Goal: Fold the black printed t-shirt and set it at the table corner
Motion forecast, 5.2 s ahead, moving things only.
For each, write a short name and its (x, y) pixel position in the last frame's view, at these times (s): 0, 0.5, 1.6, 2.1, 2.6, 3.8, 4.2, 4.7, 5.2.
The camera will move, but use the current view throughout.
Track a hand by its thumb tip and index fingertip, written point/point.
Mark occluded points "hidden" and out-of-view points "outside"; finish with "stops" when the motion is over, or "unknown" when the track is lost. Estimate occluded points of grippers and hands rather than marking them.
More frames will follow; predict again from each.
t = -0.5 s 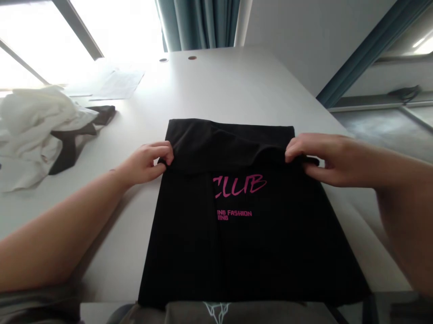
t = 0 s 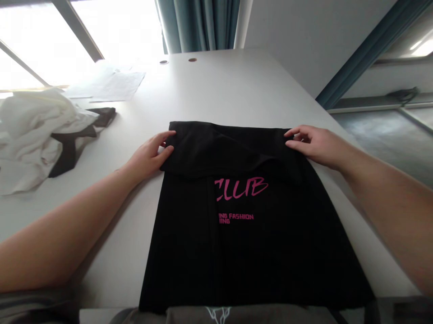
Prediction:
black printed t-shirt: (244, 212) (242, 208) (243, 208) (244, 207) (243, 210) (243, 207) (243, 207) (242, 203) (233, 192)
left hand: (171, 148)/(173, 134) (173, 151)/(177, 143) (181, 154)/(183, 146) (178, 158)/(180, 149) (214, 145)/(219, 133) (215, 173)/(223, 156) (211, 184)/(221, 169) (178, 128)/(176, 112) (168, 120)/(168, 109)
right hand: (285, 144)/(284, 138) (281, 148)/(281, 139) (281, 147)/(280, 140) (287, 142)/(283, 133) (255, 153)/(248, 136) (251, 170)/(233, 155) (263, 180)/(240, 172) (278, 140)/(281, 125) (257, 120)/(264, 96)

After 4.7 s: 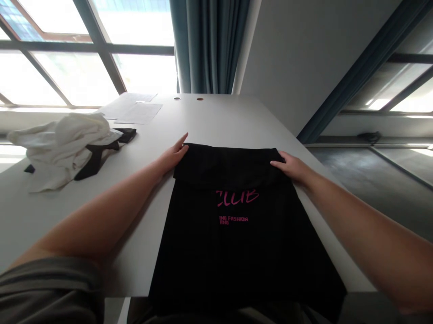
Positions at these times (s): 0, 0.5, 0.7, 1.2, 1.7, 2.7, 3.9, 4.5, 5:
black printed t-shirt: (238, 216) (230, 207) (224, 193) (224, 186) (224, 185) (220, 166) (217, 172) stops
left hand: (189, 148)/(188, 136) (180, 141)/(180, 133) (181, 133)/(179, 129) (179, 145)/(180, 139) (197, 248)/(217, 229) (175, 182)/(178, 176) (168, 174)/(164, 175) (177, 176)/(179, 169) (189, 186)/(192, 173)
right hand: (267, 163)/(269, 152) (250, 147)/(255, 130) (244, 140)/(250, 126) (254, 149)/(252, 140) (261, 244)/(230, 218) unknown

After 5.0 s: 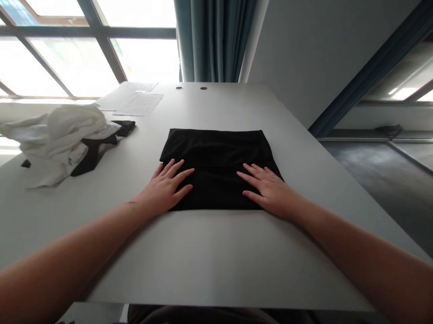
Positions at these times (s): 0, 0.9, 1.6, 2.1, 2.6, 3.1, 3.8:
black printed t-shirt: (219, 170) (220, 171) (225, 191) (225, 202) (225, 207) (220, 181) (221, 187)
left hand: (190, 185)/(193, 170) (183, 179)/(186, 165) (157, 193)/(152, 203) (199, 220)/(214, 207) (170, 155)/(179, 150) unknown
right hand: (243, 190)/(236, 173) (271, 179)/(269, 158) (323, 247)/(306, 235) (255, 195)/(245, 183) (257, 155)/(251, 151) (251, 117)/(251, 108) (248, 129)/(247, 124)

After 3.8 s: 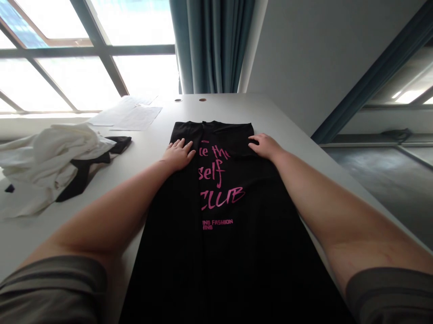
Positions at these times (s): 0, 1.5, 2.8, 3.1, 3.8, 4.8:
black printed t-shirt: (222, 207) (217, 208) (212, 214) (210, 217) (206, 204) (202, 224)
left hand: (194, 150)/(192, 142) (193, 151)/(193, 142) (251, 234)/(256, 233) (204, 237)/(206, 236) (221, 318)/(235, 291) (140, 320)/(168, 266)
right hand: (249, 144)/(248, 138) (216, 159)/(208, 146) (228, 132)/(222, 127) (208, 141)/(206, 129) (212, 132)/(212, 125) (256, 252)/(223, 237)

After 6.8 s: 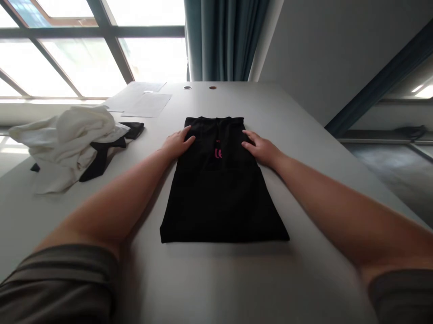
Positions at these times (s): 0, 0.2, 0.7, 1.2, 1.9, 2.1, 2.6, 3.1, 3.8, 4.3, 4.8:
black printed t-shirt: (220, 182) (220, 183) (219, 173) (221, 190) (221, 190) (220, 191) (219, 191) (222, 240) (222, 194) stops
left hand: (193, 138)/(191, 128) (199, 131)/(196, 121) (188, 126)/(189, 115) (178, 162)/(182, 162) (186, 166)/(176, 171) (180, 173)/(175, 168) (179, 176)/(175, 161) outside/(156, 289) (182, 188)/(180, 179) (203, 183)/(208, 169) (202, 248)/(222, 229)
right hand: (242, 144)/(242, 132) (235, 133)/(235, 124) (245, 132)/(237, 123) (257, 158)/(256, 161) (247, 171)/(247, 170) (257, 169)/(257, 167) (261, 172)/(261, 173) outside (260, 190)/(254, 173) (240, 187)/(232, 169) (250, 259)/(218, 217)

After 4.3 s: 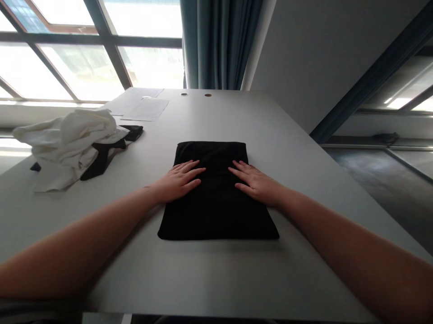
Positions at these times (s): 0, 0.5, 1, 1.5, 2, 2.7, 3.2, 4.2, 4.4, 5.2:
black printed t-shirt: (216, 192) (216, 192) (216, 191) (224, 226) (219, 190) (223, 191) (223, 191) (223, 191) (225, 192) hidden
left hand: (200, 180)/(205, 169) (199, 237)/(218, 220) (167, 222)/(188, 217) (168, 233)/(174, 232) (177, 170)/(177, 170) (213, 180)/(215, 167) (211, 179)/(210, 165) (211, 181)/(213, 168) (211, 181)/(213, 168) (205, 178)/(207, 165)
right hand: (234, 184)/(227, 168) (242, 247)/(214, 210) (271, 230)/(245, 221) (300, 229)/(279, 228) (249, 169)/(251, 171) (232, 180)/(227, 166) (234, 175)/(235, 169) (251, 182)/(243, 163) (250, 184)/(242, 175) unknown

